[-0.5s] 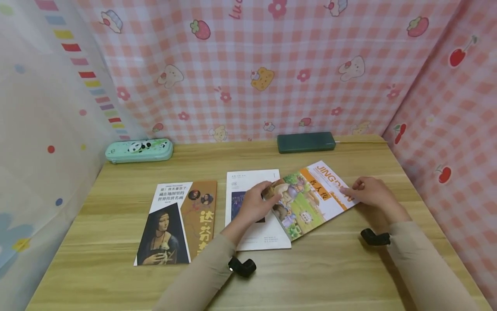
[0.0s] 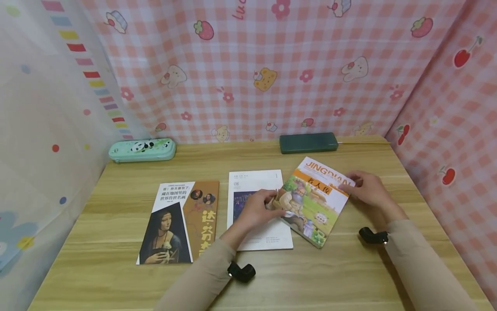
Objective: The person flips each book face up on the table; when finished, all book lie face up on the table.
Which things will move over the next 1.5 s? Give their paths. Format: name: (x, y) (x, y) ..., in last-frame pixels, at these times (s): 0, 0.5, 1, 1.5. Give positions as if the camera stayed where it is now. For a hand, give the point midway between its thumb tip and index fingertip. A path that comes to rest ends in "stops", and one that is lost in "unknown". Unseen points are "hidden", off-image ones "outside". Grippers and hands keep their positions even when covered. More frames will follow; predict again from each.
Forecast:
colorful book with orange JINGDIAN title: (312, 200) (315, 199) (320, 200) (323, 202)
left hand: (280, 200) (287, 203) (293, 202) (297, 204)
right hand: (336, 180) (332, 171) (330, 173) (331, 175)

